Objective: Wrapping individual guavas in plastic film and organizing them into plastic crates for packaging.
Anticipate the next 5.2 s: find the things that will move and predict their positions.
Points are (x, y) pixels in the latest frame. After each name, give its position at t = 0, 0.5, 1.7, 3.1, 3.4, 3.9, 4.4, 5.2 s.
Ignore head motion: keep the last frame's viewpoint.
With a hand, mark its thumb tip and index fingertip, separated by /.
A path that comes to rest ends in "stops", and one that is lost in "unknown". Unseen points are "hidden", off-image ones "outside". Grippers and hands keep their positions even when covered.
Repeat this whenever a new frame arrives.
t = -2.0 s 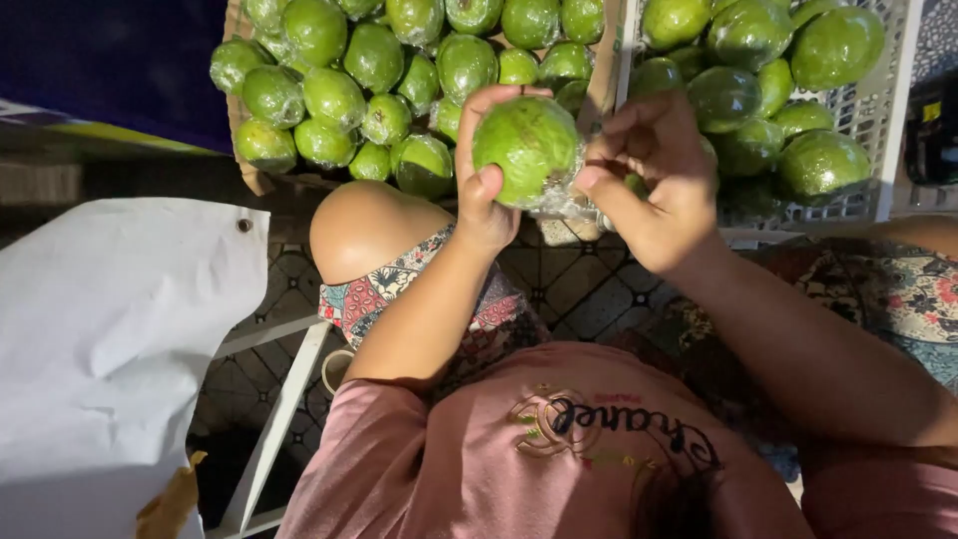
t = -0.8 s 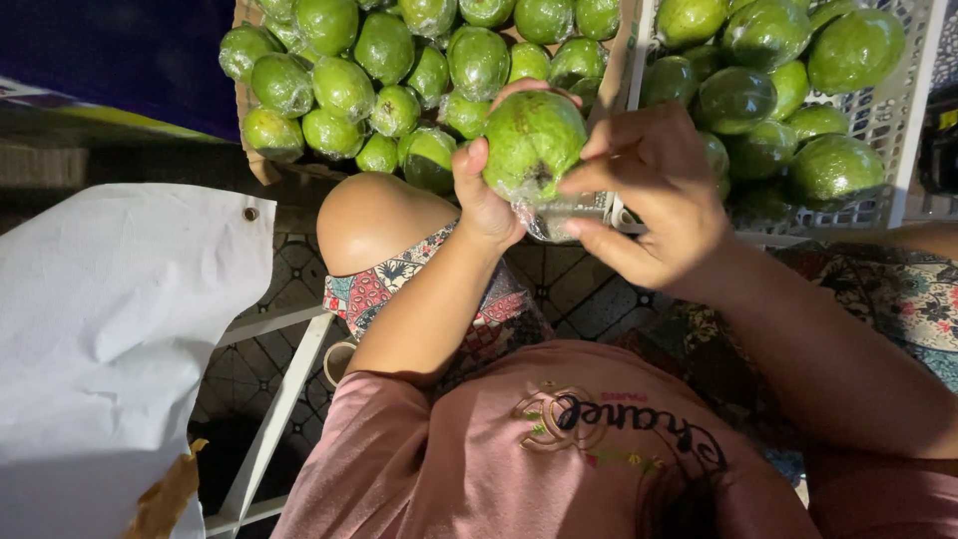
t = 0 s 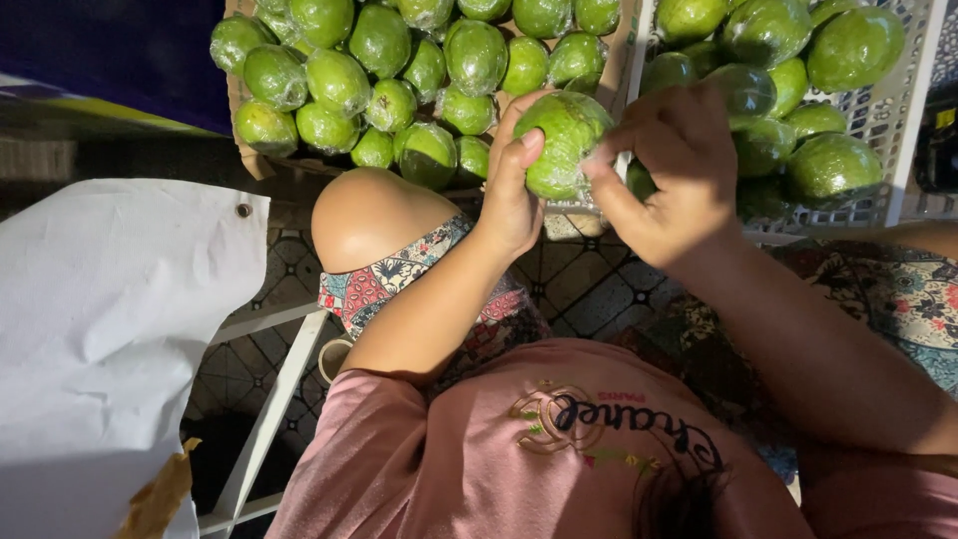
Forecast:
green guava in clear plastic film: (563, 145) (547, 130) (599, 208) (566, 142) (590, 163) (589, 139) (591, 136) (558, 147)
left hand: (540, 141)/(554, 96) (500, 106)/(548, 95) (621, 199)/(627, 126) (503, 104)/(522, 108) (525, 144)/(540, 153) (551, 132)/(529, 135) (546, 134)/(550, 124) (518, 127)/(574, 116)
right hand: (589, 148)/(605, 160) (573, 189)/(611, 141) (569, 161)/(595, 168) (628, 158)/(609, 84) (641, 136)/(556, 149) (618, 158)/(559, 125) (615, 153)/(601, 98) (868, 239)/(939, 93)

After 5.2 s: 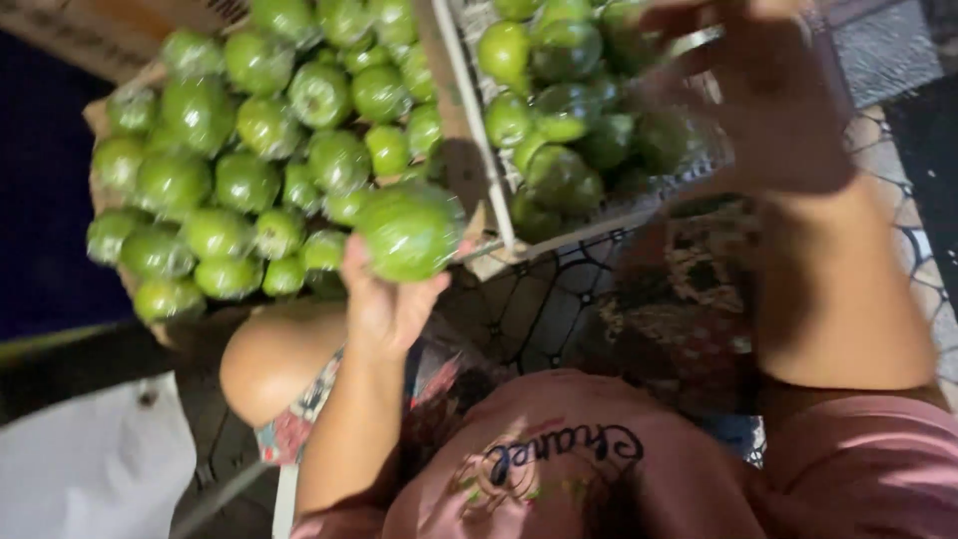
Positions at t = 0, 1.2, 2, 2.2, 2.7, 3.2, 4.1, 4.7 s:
green guava in clear plastic film: (409, 231) (398, 236) (414, 244) (393, 231) (334, 218) (267, 262) (278, 267) (270, 277)
small strip of clear tape: hidden (805, 91) (797, 145) hidden hidden hidden hidden hidden
left hand: (360, 232)/(415, 197) (359, 245)/(395, 206) (379, 255)/(401, 208) (370, 243)/(379, 209) (325, 242)/(300, 186) (305, 271)/(243, 231) (305, 272)/(246, 240) (314, 292)/(224, 265)
right hand: (669, 217)/(648, 94) (806, 91)/(814, 105) (817, 150)/(798, 144) (848, 57)/(824, 58) (375, 233)/(278, 205) (286, 306)/(255, 276) (296, 286)/(275, 275) (303, 304)/(320, 229)

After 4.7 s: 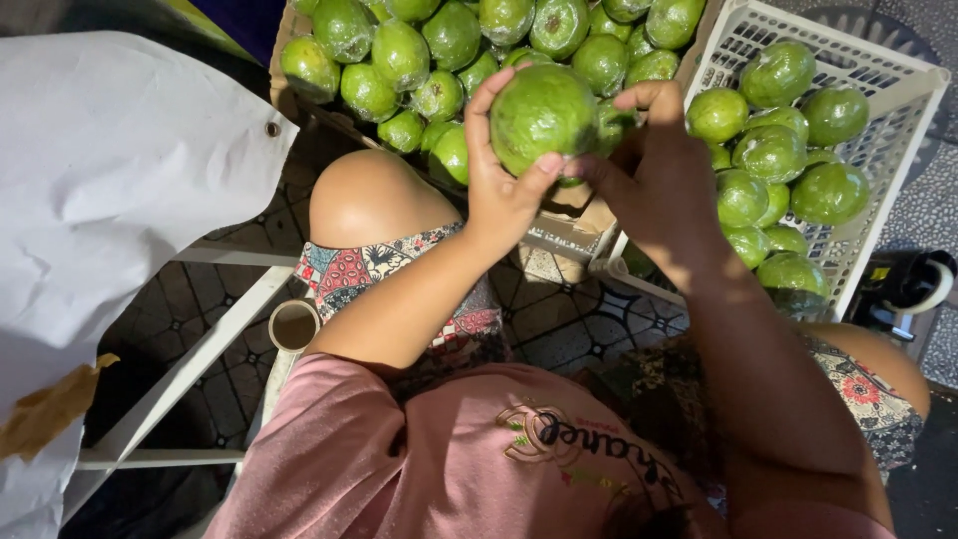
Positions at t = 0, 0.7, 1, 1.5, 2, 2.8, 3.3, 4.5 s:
green guava in clear plastic film: (543, 120) (546, 139) (543, 143) (551, 145) (536, 140) (545, 144) (547, 147) (529, 132)
left hand: (562, 161)/(509, 79) (502, 95)/(578, 110) (509, 108)/(560, 110) (525, 105)/(560, 112) (508, 96)/(544, 107) (517, 99)/(568, 127) (523, 104)/(533, 112) (503, 109)/(521, 90)
right hand: (558, 163)/(616, 118) (545, 208)/(587, 103) (569, 153)/(574, 120) (600, 126)/(590, 148) (579, 126)/(616, 132) (610, 151)/(630, 175) (592, 142)/(592, 131) (575, 132)/(580, 139)

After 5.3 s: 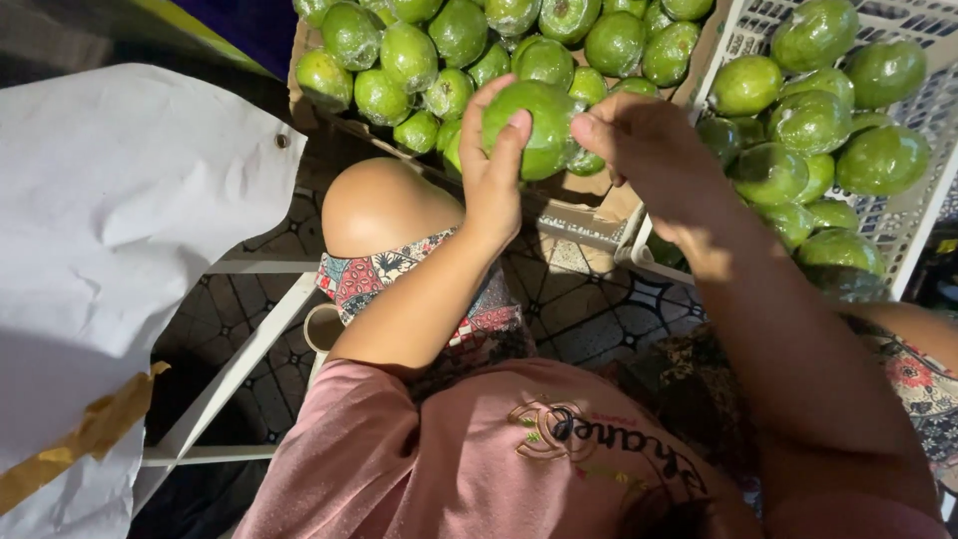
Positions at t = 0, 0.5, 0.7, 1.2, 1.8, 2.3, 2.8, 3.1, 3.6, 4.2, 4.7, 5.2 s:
green guava in clear plastic film: (531, 129) (536, 128) (536, 121) (536, 125) (533, 120) (544, 132) (543, 134) (535, 126) (528, 128) (514, 112) (526, 127) (534, 132)
left hand: (523, 120)/(513, 80) (527, 118)/(517, 79) (518, 102)/(516, 74) (508, 97)/(525, 91) (498, 89)/(513, 95) (517, 92)/(546, 102) (522, 93)/(544, 105) (503, 94)/(521, 99) (512, 107)/(509, 86) (464, 92)/(511, 80) (482, 111)/(514, 81) (495, 88)/(562, 107)
right hand: (576, 119)/(609, 158) (583, 110)/(596, 150) (594, 107)/(592, 132) (577, 113)/(585, 124) (582, 130)/(594, 119) (612, 127)/(553, 136) (613, 136)/(573, 151) (574, 141)/(583, 131) (572, 136)/(587, 144) (617, 131)/(603, 136) (583, 148)/(598, 136) (596, 131)/(575, 143)

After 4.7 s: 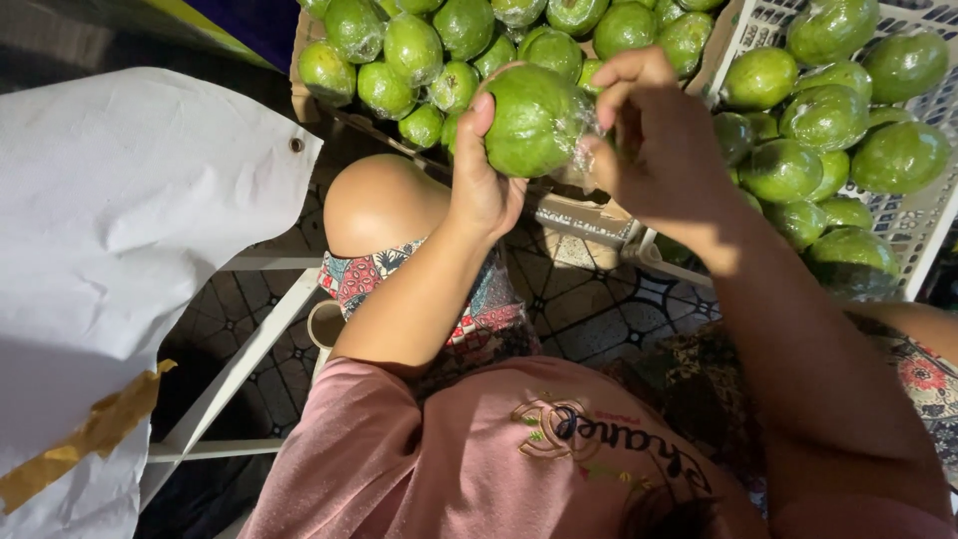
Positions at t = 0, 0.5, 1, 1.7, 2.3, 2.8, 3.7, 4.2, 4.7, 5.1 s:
green guava in clear plastic film: (531, 121) (540, 126) (542, 126) (544, 127) (553, 135) (603, 158) (587, 163) (604, 213) (596, 171) (589, 136)
left hand: (486, 104)/(519, 73) (499, 81)/(569, 100) (502, 84)/(575, 99) (502, 85)/(570, 100) (517, 89)/(586, 113) (524, 142)/(584, 76) (588, 135)/(592, 133) (624, 179)/(637, 157) (575, 107)/(602, 108) (550, 76)/(587, 78)
right hand: (589, 143)/(605, 131) (604, 126)/(582, 139) (614, 109)/(619, 127) (629, 91)/(625, 91) (595, 123)/(607, 144) (631, 110)/(628, 114) (606, 124)/(591, 129) (604, 168)/(603, 149) (550, 156)/(543, 127) (555, 169)/(568, 100)

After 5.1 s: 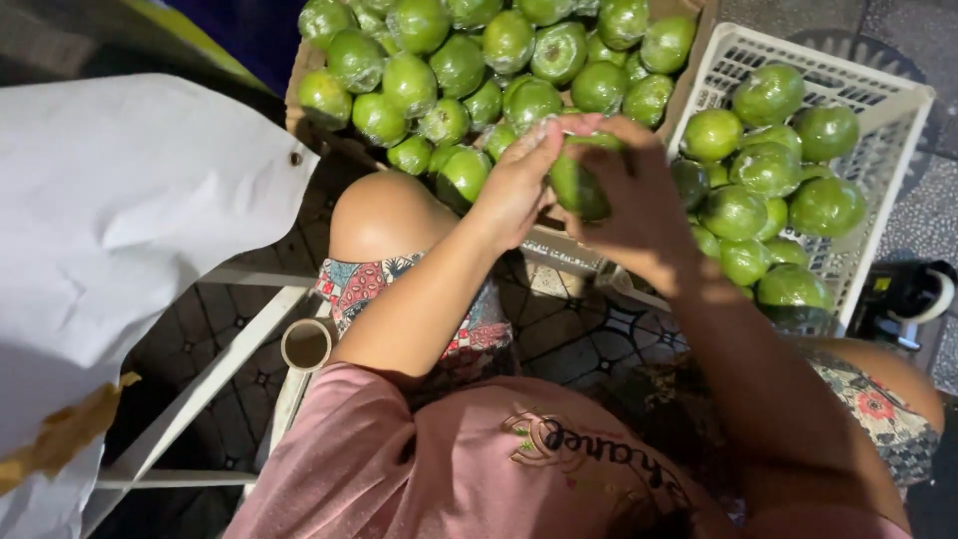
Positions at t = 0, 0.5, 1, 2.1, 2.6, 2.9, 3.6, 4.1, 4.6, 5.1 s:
green guava in clear plastic film: (587, 175) (595, 191) (591, 171) (613, 196) (604, 213) (604, 207) (596, 196) (588, 189) (563, 168) (573, 145)
left hand: (555, 120)/(585, 125) (565, 146)/(576, 144) (543, 131)/(547, 147) (570, 185)/(574, 181) (578, 196)/(587, 188) (575, 190)/(580, 180) (573, 178)/(572, 172) (553, 158)/(597, 157) (524, 139)/(592, 146) (538, 118)/(600, 126)
right hand: (554, 203)/(570, 142) (583, 227)/(596, 135) (575, 215)/(623, 118) (639, 174)/(607, 166) (631, 187)/(594, 212) (636, 182)/(592, 208) (625, 174)/(600, 163) (577, 225)/(591, 143) (867, 240)/(888, 161) (843, 429)/(803, 430)

